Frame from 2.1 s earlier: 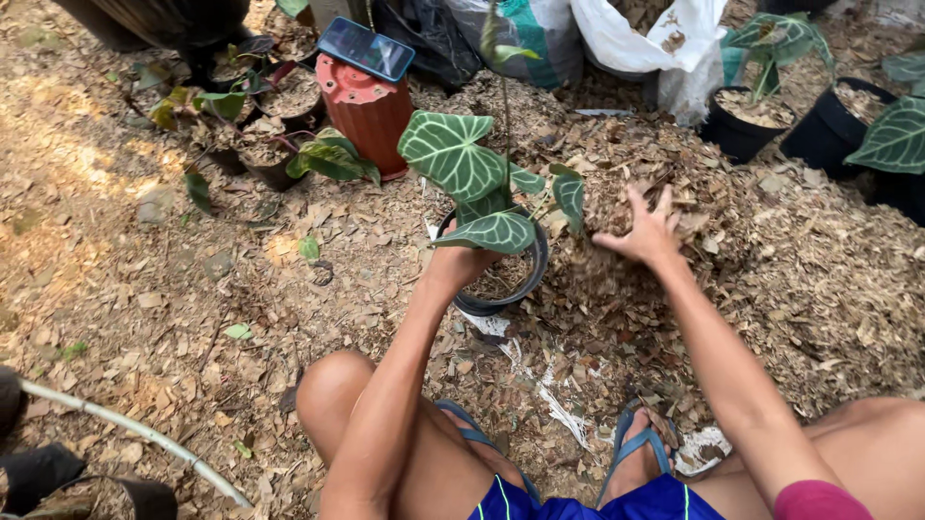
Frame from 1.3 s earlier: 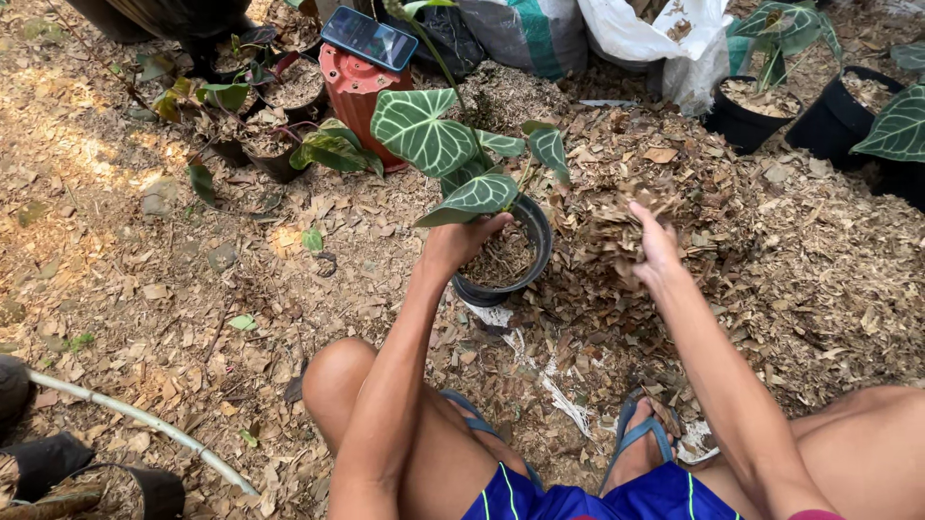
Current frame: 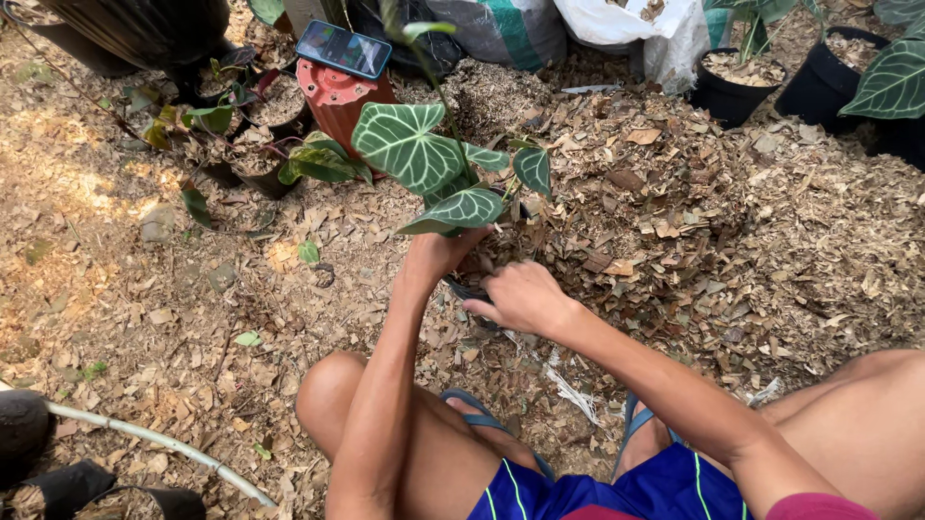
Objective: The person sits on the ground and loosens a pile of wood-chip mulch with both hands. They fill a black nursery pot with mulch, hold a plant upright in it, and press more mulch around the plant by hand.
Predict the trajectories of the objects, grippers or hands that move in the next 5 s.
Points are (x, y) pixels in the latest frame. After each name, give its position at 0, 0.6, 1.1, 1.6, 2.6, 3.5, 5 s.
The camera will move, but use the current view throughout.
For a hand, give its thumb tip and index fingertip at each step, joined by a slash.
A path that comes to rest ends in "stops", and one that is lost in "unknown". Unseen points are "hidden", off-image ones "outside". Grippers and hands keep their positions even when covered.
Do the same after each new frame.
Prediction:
plant with white-veined heart-shaped leaves: (448, 173) (467, 184) (459, 177) (451, 170) (450, 211) (450, 189) (449, 173)
handful of wood-chip mulch: hidden hidden hidden hidden (486, 171) (494, 203) hidden
left hand: (488, 231)/(476, 211) (488, 240)/(481, 221) (484, 241)/(473, 229) (482, 235)/(465, 220) (465, 257)/(458, 234) (485, 247)/(469, 234) (489, 232)/(466, 208)
right hand: (468, 311)/(507, 299) (493, 295)/(527, 280) (557, 237)/(562, 221) (559, 291)/(540, 244) (485, 205)/(464, 160) (486, 183)/(494, 195) (481, 246)/(492, 221)

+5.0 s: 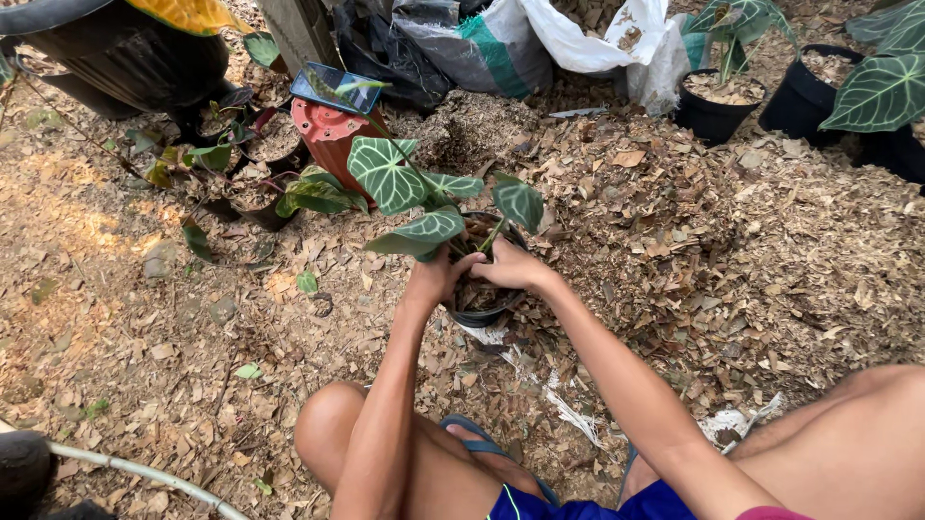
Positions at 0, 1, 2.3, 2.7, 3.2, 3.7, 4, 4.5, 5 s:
plant with white-veined heart-shaped leaves: (439, 202) (447, 206) (439, 197) (439, 191) (441, 198) (437, 205) (442, 205) (438, 211) (438, 223)
handful of wood-chip mulch: hidden hidden (618, 258) (529, 252) (507, 263) (489, 273) hidden hidden hidden
left hand: (480, 258)/(457, 235) (488, 273)/(474, 252) (491, 252)/(475, 230) (485, 246)/(479, 223) (473, 250)/(471, 230) (461, 262)/(459, 255) (466, 264)/(464, 249) (468, 269)/(469, 245) (454, 256)/(457, 236)
right hand: (473, 272)/(484, 246) (568, 245)/(574, 216) (616, 223)/(638, 228) (528, 233)/(556, 230) (483, 297)/(526, 235) (491, 304)/(512, 255) (470, 336)/(506, 317) (498, 290)/(523, 272) (511, 280)/(526, 269)

